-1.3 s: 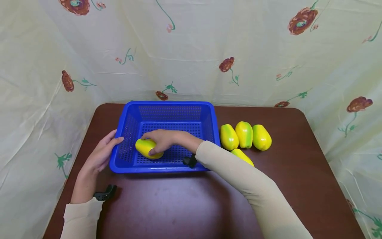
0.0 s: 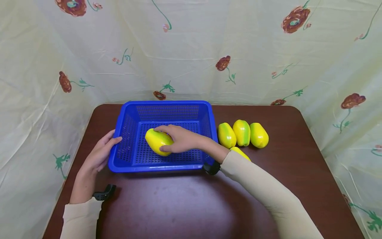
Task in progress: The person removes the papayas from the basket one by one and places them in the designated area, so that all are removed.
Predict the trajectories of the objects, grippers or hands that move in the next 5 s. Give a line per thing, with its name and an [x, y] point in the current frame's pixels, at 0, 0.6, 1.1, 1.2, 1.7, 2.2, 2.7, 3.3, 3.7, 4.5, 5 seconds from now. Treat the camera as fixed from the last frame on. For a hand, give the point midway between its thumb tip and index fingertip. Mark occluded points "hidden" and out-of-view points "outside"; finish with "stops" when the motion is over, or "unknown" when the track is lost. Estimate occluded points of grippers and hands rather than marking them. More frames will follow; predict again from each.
yellow-green papaya: [159, 142] [169, 138] [182, 139] [184, 138] [200, 137] [212, 136] [237, 134] [252, 139] [256, 145] [258, 155] [257, 158]
right hand: [155, 140] [167, 136] [180, 137] [183, 136] [200, 136] [213, 135] [239, 132] [256, 140] [260, 145] [262, 155] [260, 157]

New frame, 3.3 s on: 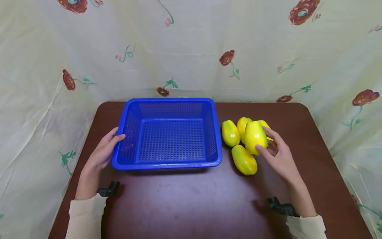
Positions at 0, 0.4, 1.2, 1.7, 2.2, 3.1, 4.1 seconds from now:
yellow-green papaya: [255, 137] [260, 143] [262, 154] [261, 156] [260, 159] stops
left hand: [123, 130] [123, 130] [123, 130] [123, 129] [123, 130] [122, 130] [108, 127]
right hand: [260, 138] [264, 144] [267, 153] [265, 156] [264, 158] [263, 157] [282, 142]

